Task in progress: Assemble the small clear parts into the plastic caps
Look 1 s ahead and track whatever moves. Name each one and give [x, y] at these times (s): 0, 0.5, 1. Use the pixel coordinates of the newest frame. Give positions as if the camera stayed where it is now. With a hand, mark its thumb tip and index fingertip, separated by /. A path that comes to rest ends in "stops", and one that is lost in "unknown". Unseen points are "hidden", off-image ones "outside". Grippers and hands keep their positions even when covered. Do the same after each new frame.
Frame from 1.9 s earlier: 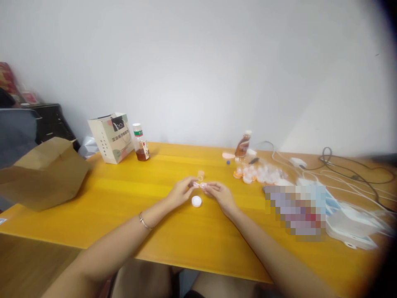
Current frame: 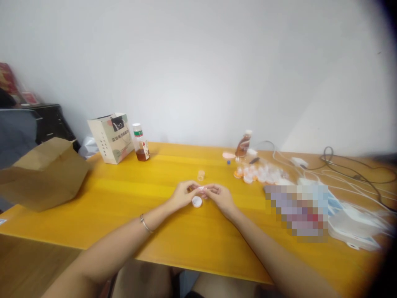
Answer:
left hand: [203, 189]/[202, 188] [201, 190]/[202, 186] [203, 198]/[207, 201]
right hand: [204, 190]/[204, 189] [207, 186]/[207, 186] [210, 183]/[210, 183]

